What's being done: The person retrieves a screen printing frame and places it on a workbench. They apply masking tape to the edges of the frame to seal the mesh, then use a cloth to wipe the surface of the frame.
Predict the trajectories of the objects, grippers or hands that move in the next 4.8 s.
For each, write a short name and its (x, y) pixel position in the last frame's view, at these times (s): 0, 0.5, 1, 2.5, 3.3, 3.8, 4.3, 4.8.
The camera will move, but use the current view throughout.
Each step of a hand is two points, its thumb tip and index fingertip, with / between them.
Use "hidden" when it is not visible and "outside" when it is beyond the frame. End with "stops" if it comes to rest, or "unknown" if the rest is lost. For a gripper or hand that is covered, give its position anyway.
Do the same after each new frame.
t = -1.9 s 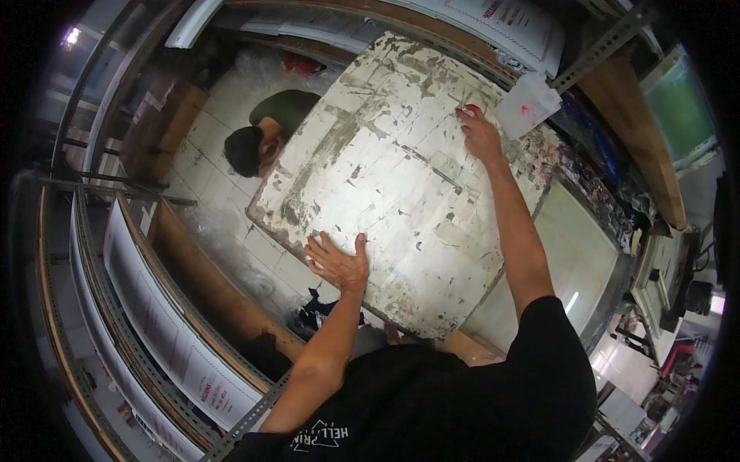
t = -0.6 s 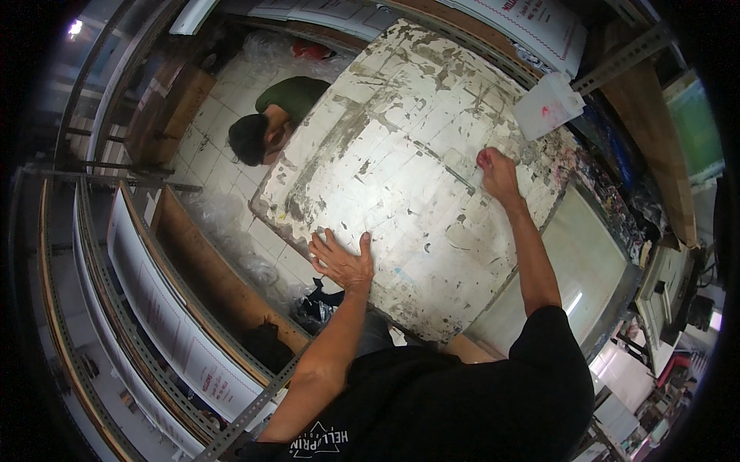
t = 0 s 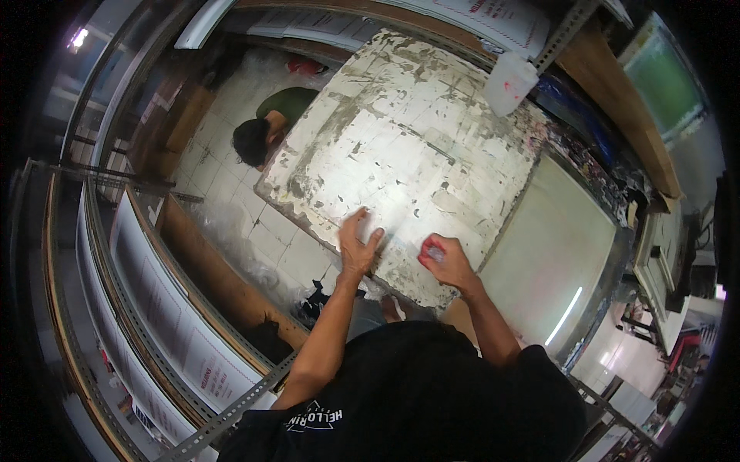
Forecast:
crumpled clear tape wad: (434, 251) (405, 263) (342, 301) (330, 334) (382, 257) hidden hidden hidden
small navy cloth scrap: hidden hidden hidden (335, 299) (335, 299) (335, 299) (335, 299) (354, 294)
left hand: (379, 227)/(362, 209) (358, 263)/(383, 259) (315, 298)/(349, 276) (289, 346)/(321, 320) (393, 374)/(387, 375) (403, 367)/(396, 369) (410, 369)/(397, 372) (410, 368)/(393, 372)
right hand: (422, 257)/(426, 252) (392, 266)/(395, 259) (336, 307)/(328, 272) (329, 337)/(325, 329) (376, 260)/(382, 254) (380, 247)/(382, 245) (383, 269)/(388, 264) (369, 301)/(365, 296)

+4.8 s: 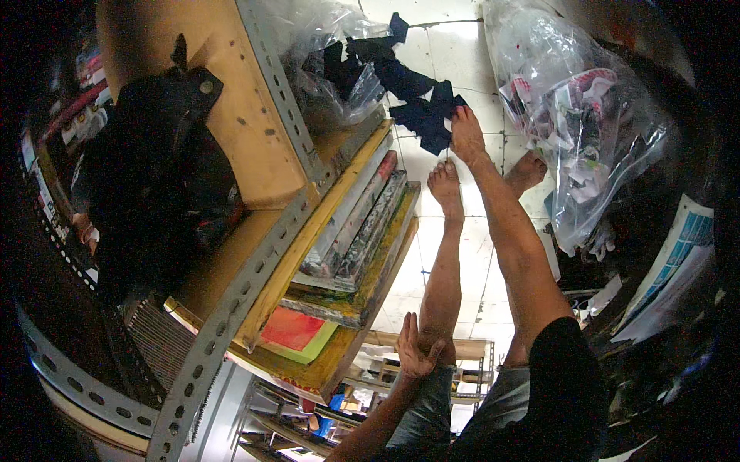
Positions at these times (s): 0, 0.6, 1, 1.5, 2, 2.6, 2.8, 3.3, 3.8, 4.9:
small navy cloth scrap: (445, 102) (484, 270) (475, 320) (514, 275) (520, 298) (516, 272) (565, 255) (550, 275) outside (555, 456)
long navy cloth scrap: (437, 111) (471, 271) (452, 247) (429, 238) (403, 199) (471, 134) (471, 134) (471, 134) (471, 134) hidden
blue metal solvent can: hidden hidden hidden (574, 237) (574, 237) (574, 237) (574, 237) (546, 243) outside hidden
left hand: (444, 342)/(411, 316) (426, 270)/(463, 270) (469, 278)/(466, 267) (400, 257)/(402, 276) (413, 259)/(400, 257) (456, 285)/(448, 265) (441, 305)/(435, 288) (454, 331)/(445, 298) outside unknown
right hand: (454, 134)/(453, 119) (486, 269)/(487, 246) (472, 308)/(496, 294) (523, 267)/(516, 260) (508, 281)/(512, 267) (522, 262)/(522, 253) (557, 239)/(572, 243) (530, 266)/(553, 258) outside (561, 441)/(558, 443)

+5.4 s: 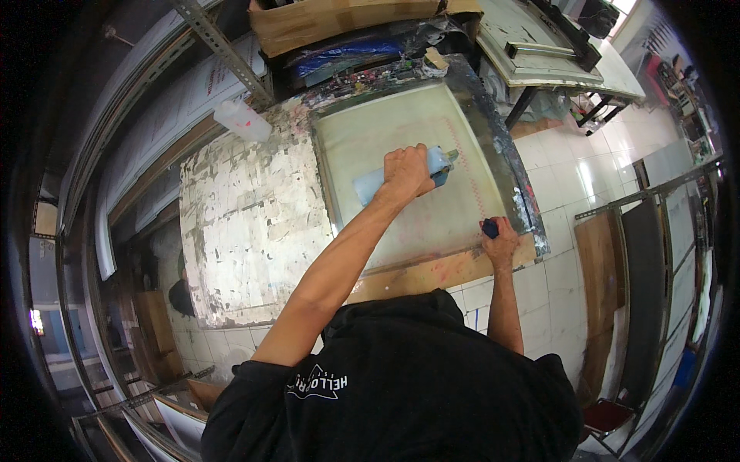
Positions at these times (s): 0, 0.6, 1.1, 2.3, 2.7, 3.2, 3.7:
small navy cloth scrap: (490, 228) (491, 230) (438, 182) hidden hidden hidden hidden
blue metal solvent can: (401, 177) (352, 180) (333, 184) (257, 225) stops
left hand: (424, 178)/(417, 160) (370, 178)/(363, 160) (345, 189)/(320, 175) (287, 263)/(257, 265) (290, 264)/(258, 268) stops
right hand: (484, 224)/(492, 222) (483, 227)/(493, 223) (429, 189)/(448, 167) (408, 128)/(430, 112) (410, 128)/(427, 109) (341, 150)/(352, 125) (376, 107)/(391, 88)

